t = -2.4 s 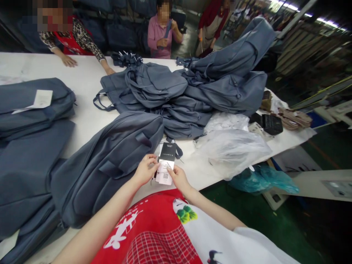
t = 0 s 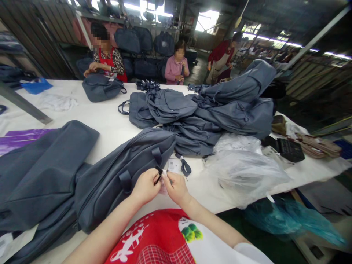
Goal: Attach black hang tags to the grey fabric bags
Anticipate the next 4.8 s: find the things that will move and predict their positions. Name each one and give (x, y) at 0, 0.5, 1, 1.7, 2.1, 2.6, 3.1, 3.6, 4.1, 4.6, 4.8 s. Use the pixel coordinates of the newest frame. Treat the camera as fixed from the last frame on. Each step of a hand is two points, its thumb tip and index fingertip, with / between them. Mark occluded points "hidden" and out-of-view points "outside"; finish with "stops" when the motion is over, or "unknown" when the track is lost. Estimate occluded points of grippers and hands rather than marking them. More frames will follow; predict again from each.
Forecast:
bunch of black and white hang tags: (161, 177) (157, 177) (142, 190) (122, 212) (109, 223) (105, 205) (108, 204) (115, 197) (120, 182) (137, 177) (134, 188)
left hand: (157, 180)/(154, 182) (154, 174)/(158, 182) (133, 162)/(135, 153) (124, 207)/(125, 183) (102, 207)/(111, 197) (106, 175)/(110, 164) (119, 177)/(123, 169) (122, 168)/(123, 172) (116, 159)/(119, 168) (120, 161)/(125, 170) (121, 170)/(129, 176)
right hand: (164, 175)/(165, 183) (157, 182)/(156, 178) (145, 188)/(141, 188) (121, 202)/(124, 201) (111, 211)/(111, 209) (126, 162)/(123, 155) (119, 164)/(113, 166) (119, 161)/(119, 163) (136, 156)/(129, 155) (126, 210)/(118, 194) (142, 168)/(135, 173)

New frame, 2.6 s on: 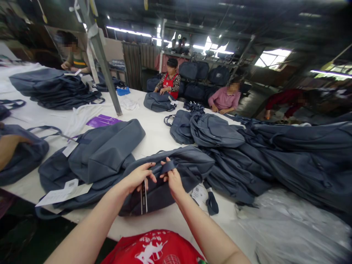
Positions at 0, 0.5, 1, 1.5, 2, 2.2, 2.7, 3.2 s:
grey fabric bag: (165, 178) (168, 178) (169, 176) (168, 178) (167, 180) (167, 180) (161, 175) (165, 188)
bunch of black and white hang tags: (144, 198) (145, 198) (154, 196) (158, 184) (174, 188) (168, 197) (172, 190) (172, 209)
left hand: (153, 173)/(155, 164) (160, 179)/(163, 174) (167, 174)/(164, 177) (162, 163)/(160, 171) (165, 166)/(165, 175) (165, 174)/(166, 182) (159, 164)/(155, 153) (175, 170)/(170, 168)
right hand: (168, 169)/(165, 161) (162, 167)/(156, 167) (164, 165)/(163, 167) (181, 169)/(174, 164) (158, 214)/(155, 194) (179, 181)/(170, 183) (176, 188)/(175, 188) (179, 203)/(175, 199)

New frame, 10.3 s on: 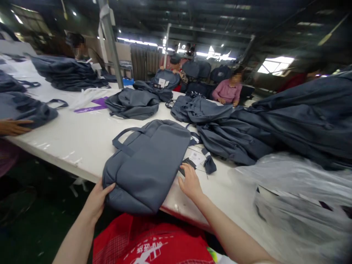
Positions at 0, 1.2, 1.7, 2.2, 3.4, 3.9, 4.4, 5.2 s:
grey fabric bag: (147, 163) (145, 161) (165, 169) (168, 170) (166, 161) (161, 158) (137, 158) (133, 164)
folded grey shoulder strap: (209, 164) (209, 164) (209, 164) (209, 164) (209, 164) (209, 164) (213, 166) (122, 199)
left hand: (119, 180)/(115, 171) (133, 169)/(128, 148) (156, 175)/(153, 161) (152, 177)/(154, 167) unknown
right hand: (180, 177)/(179, 167) (166, 163)/(156, 157) (189, 161)/(180, 151) (203, 119)/(199, 122) (143, 225)/(143, 211) (176, 191)/(186, 187) (213, 155)/(213, 157) (118, 189)/(113, 196)

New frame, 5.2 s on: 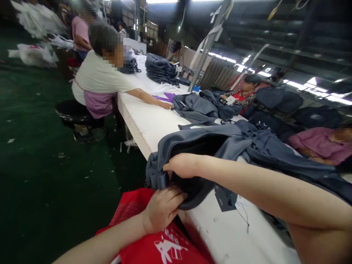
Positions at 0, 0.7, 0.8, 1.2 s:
grey fabric bag: (195, 161) (189, 159) stops
folded grey shoulder strap: (160, 180) (173, 175) (173, 175) (176, 176)
left hand: (180, 204)/(187, 195) (156, 177)/(157, 183) (158, 177)/(159, 183) (168, 176)/(161, 191)
right hand: (176, 172)/(168, 174) (187, 175)/(183, 174) (189, 177)/(186, 175) (191, 177)/(189, 174)

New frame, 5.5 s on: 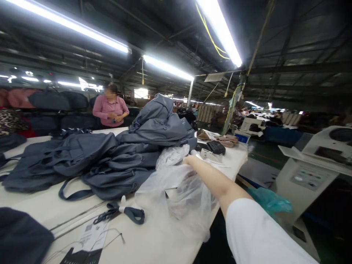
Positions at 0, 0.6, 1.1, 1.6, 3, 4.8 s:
grey fabric bag: (22, 236) (22, 236) (22, 236) (22, 236) (22, 236) outside
crumpled white plastic wrapping: (173, 156) (171, 156) (171, 158) (103, 206) hidden hidden

